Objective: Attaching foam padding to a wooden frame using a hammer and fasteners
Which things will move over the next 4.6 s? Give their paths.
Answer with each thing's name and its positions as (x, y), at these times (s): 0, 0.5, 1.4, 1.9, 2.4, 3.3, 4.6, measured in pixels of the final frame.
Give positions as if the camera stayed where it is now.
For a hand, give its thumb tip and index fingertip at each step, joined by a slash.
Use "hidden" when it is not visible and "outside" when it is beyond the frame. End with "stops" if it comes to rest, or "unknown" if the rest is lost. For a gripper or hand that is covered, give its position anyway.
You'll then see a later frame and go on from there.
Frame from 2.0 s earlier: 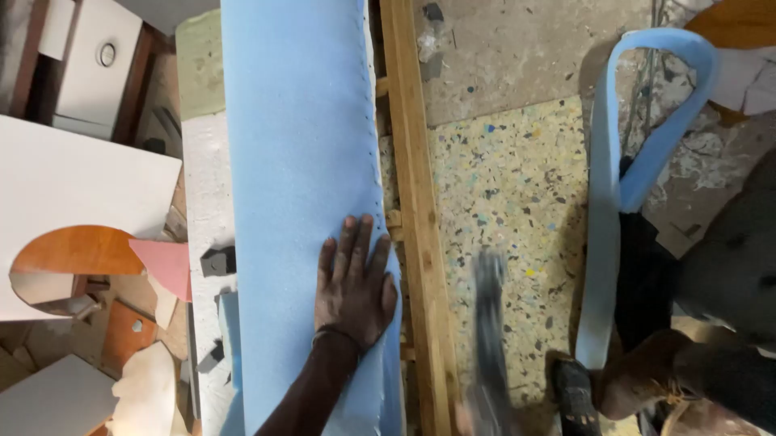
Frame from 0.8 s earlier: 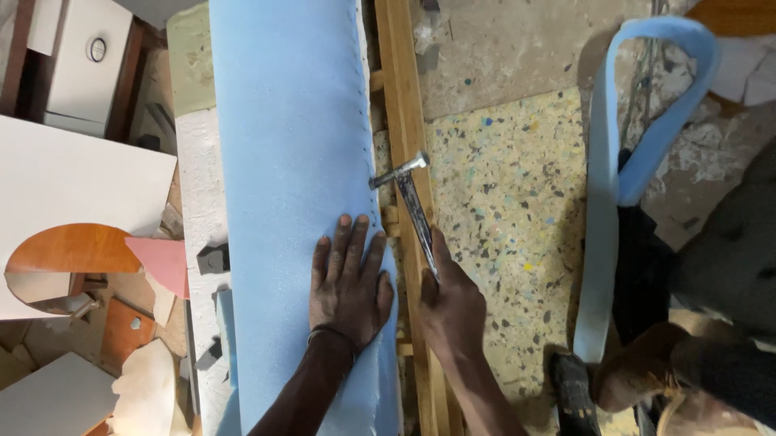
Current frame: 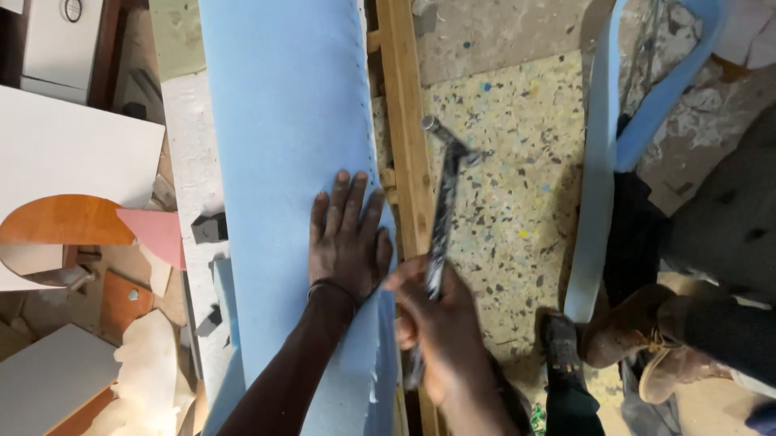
metal hammer with dark handle: (445, 212) (390, 337) (442, 283) (438, 282) (455, 284) (417, 150) (498, 297)
left hand: (389, 236)/(380, 190) (386, 229)/(383, 190) (388, 307)/(375, 260) (387, 310)/(370, 265) (401, 261)/(391, 230) (401, 251)/(389, 216) (400, 253)/(392, 214)
right hand: (392, 275)/(398, 284) (320, 398)/(350, 354) (396, 314)/(404, 313) (398, 319)/(405, 317) (401, 302)/(402, 307) (391, 199)/(395, 191) (477, 344)/(478, 287)

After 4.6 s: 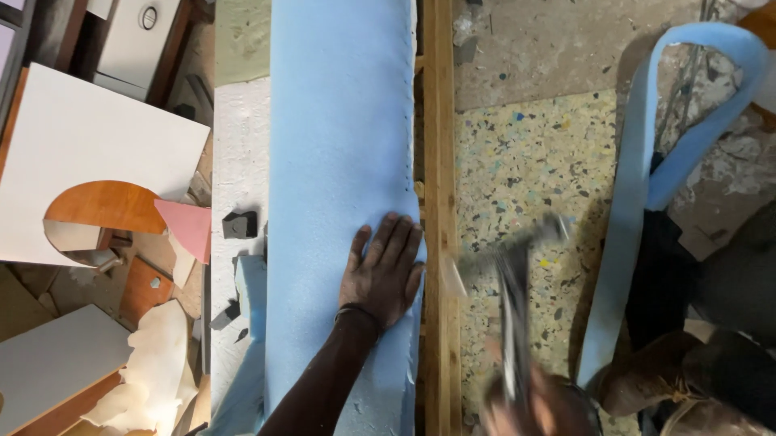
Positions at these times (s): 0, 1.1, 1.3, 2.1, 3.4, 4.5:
metal hammer with dark handle: (515, 315) (443, 241) (451, 248) (441, 233) (473, 220) (444, 226)
right hand: (491, 356)/(496, 304) (450, 288)/(465, 248) (451, 292)/(464, 261) (460, 290)/(471, 249) (472, 283)/(485, 242) (463, 282)/(474, 244)

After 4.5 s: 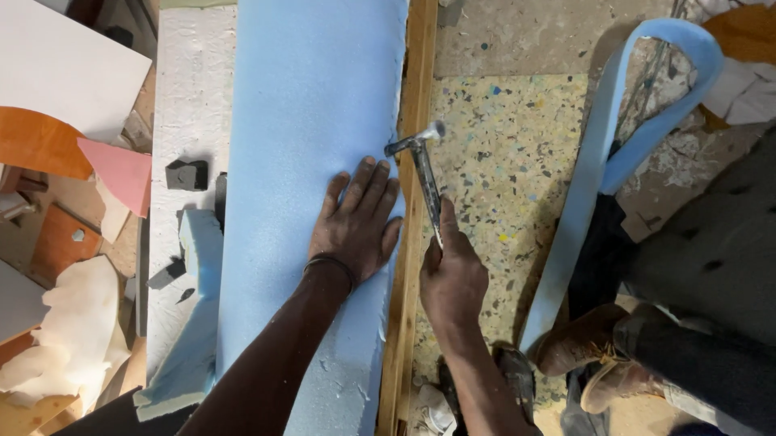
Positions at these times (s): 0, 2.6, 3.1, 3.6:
metal hammer with dark handle: (428, 184) hidden hidden (569, 354)

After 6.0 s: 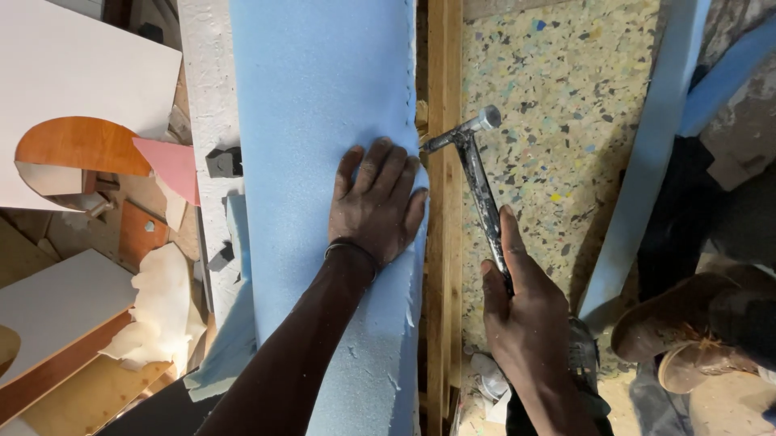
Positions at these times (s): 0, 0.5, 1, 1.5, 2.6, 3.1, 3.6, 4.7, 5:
metal hammer with dark handle: (481, 194) (479, 191) (476, 196) (457, 189) hidden (472, 172) (470, 177) (449, 161) (450, 164)
right hand: (484, 264)/(508, 212) (483, 258)/(503, 213) (476, 252)/(490, 213) (460, 254)/(476, 210) unknown

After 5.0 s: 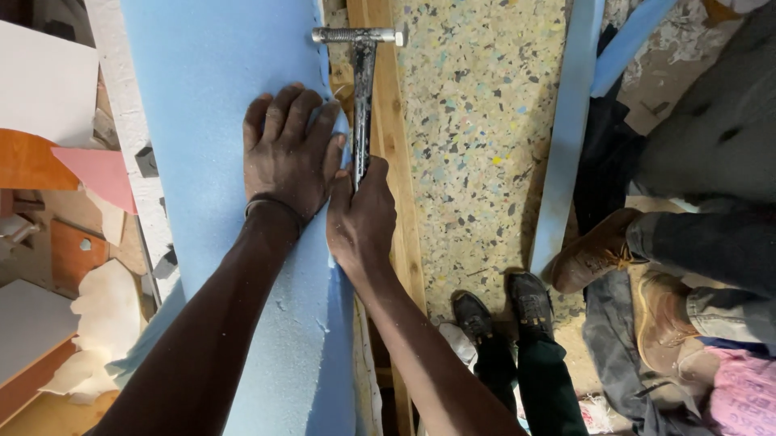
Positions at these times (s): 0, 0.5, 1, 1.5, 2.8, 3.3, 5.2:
metal hammer with dark handle: (363, 111) (370, 112) (363, 99) (387, 93) hidden hidden (469, 222)
left hand: (343, 132)/(336, 105) (326, 130)/(319, 111) (337, 179)/(341, 134) (331, 178)/(340, 135) (334, 180)/(339, 133) (340, 174)/(341, 131) (331, 181)/(354, 139)
right hand: (342, 168)/(354, 171) (342, 164)/(360, 173) (341, 163)/(358, 165) (344, 139)/(352, 147) unknown

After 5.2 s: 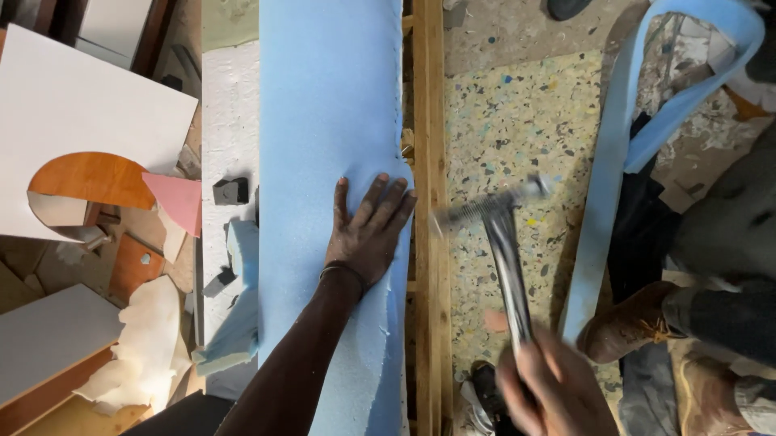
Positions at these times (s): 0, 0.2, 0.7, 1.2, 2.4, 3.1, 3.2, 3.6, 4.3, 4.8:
metal hammer with dark handle: (509, 266) (471, 216) (503, 206) (492, 193) (443, 209) (297, 139) (468, 151) (463, 203) (480, 209) (455, 222)
left hand: (389, 225)/(413, 194) (393, 226)/(406, 196) (391, 230)/(402, 195) (392, 227)/(403, 199) (395, 222)/(405, 194) (399, 235)/(400, 206) (395, 223)/(404, 195) stops
right hand: (527, 348)/(475, 313) (476, 273)/(501, 232) (482, 257)/(512, 233) (485, 249)/(505, 219) (445, 261)/(462, 232) (333, 202)/(333, 147) (452, 216)/(480, 183) (466, 263)/(485, 228) (474, 280)/(505, 239) (448, 274)/(471, 241)

